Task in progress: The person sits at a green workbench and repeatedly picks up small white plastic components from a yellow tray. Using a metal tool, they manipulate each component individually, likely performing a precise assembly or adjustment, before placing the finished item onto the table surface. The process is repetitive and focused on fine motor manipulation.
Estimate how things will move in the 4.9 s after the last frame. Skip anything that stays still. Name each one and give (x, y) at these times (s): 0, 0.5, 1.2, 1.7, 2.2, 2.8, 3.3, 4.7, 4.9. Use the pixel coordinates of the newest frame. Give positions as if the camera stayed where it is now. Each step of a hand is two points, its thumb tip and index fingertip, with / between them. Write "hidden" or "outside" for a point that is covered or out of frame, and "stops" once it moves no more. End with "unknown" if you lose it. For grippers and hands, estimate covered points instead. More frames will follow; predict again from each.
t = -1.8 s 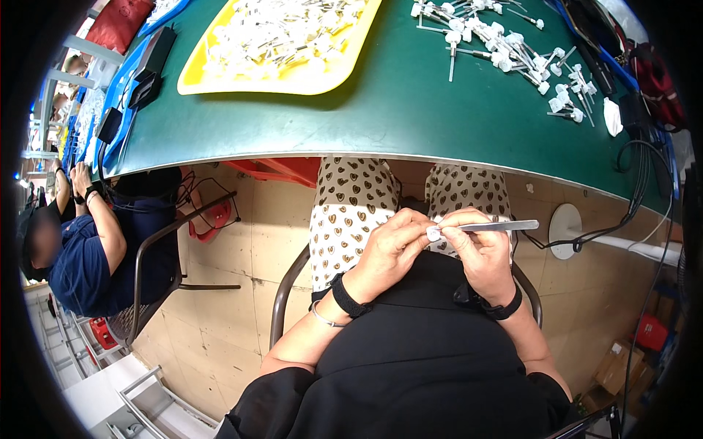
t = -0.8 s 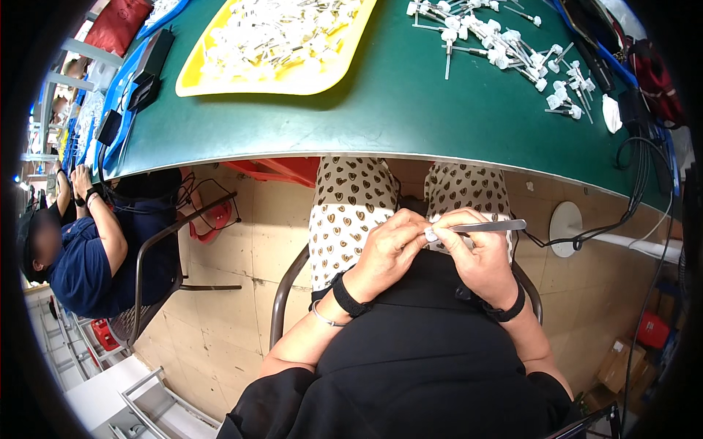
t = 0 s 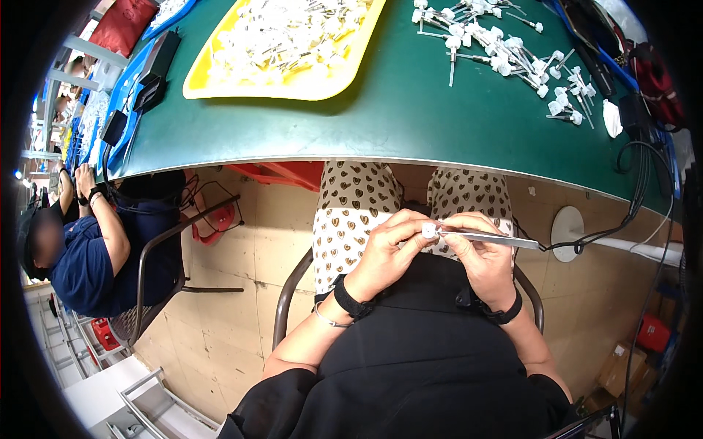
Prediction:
metal tweezers: (489, 238) (494, 229) (506, 226) (508, 226) (514, 223) (492, 231) (487, 220) (496, 233) (493, 238)
white plastic component with metal stem: (454, 44) (454, 44) (454, 44) (448, 46) (436, 167) (433, 225) (431, 225) (435, 231) (437, 234)
left hand: (430, 236)/(436, 227) (430, 238)/(434, 230) outside (450, 52)/(419, 50) (446, 185)/(450, 174) (433, 232)/(438, 220) (431, 231)/(435, 221) (435, 238)/(438, 228) (435, 239)/(439, 229)
right hand: (447, 236)/(446, 223) (454, 232)/(453, 218) (469, 227)/(467, 214) (468, 225)/(467, 212) (487, 222)/(480, 209) (449, 231)/(449, 219) (449, 221)/(446, 213) (454, 233)/(451, 223) (449, 235)/(447, 227)

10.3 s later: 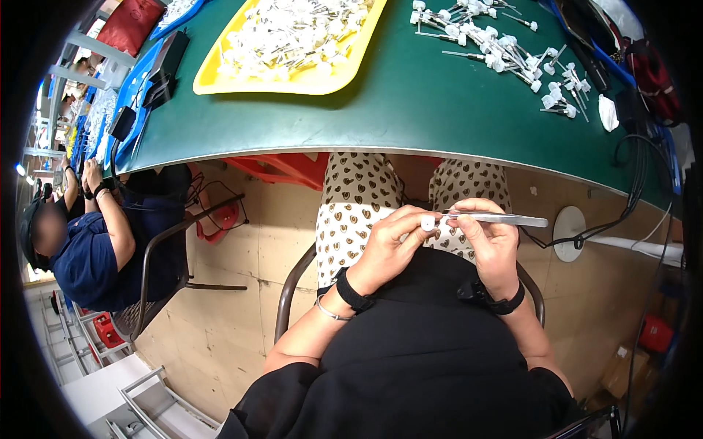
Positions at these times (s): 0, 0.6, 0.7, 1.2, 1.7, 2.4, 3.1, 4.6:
metal tweezers: (495, 217) (507, 210) (506, 209) (515, 210) (515, 214) (491, 219) (484, 211) (486, 209)
white plastic component with metal stem: (427, 222) (358, 96) (270, 32) hidden hidden hidden hidden hidden
white plastic component with metal stem: (490, 59) (490, 59) (490, 59) (476, 100) (455, 153) (431, 217) (431, 220) (432, 224)
left hand: (431, 226)/(438, 217) (370, 105)/(374, 81) (308, 31)/(290, 15) (471, 69)/(460, 61) (451, 170)/(456, 157) (430, 224)/(431, 215) (423, 224)/(425, 219) (423, 226)/(425, 223)
right hand: (458, 219)/(456, 204) (475, 208)/(471, 196) (474, 206)/(470, 195) (482, 206)/(478, 195) (482, 209)/(478, 197) (451, 220)/(450, 209) (447, 212)/(443, 209) (450, 214)/(446, 211)

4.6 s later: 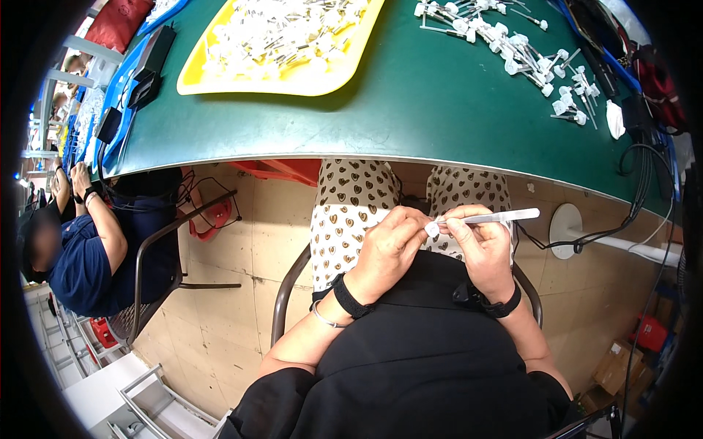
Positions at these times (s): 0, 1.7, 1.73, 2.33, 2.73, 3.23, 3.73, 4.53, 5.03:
metal tweezers: (489, 217) (488, 239) (488, 239) (488, 237) (490, 231) (490, 230) (490, 231) (489, 229) (480, 238)
right hand: (451, 221)/(447, 217) (444, 236)/(441, 229) (444, 236)/(441, 229) (443, 233)/(442, 230) (449, 230)/(446, 227) (449, 230)/(446, 226) (449, 230)/(445, 226) (450, 229)/(446, 229) (442, 234)/(441, 232)

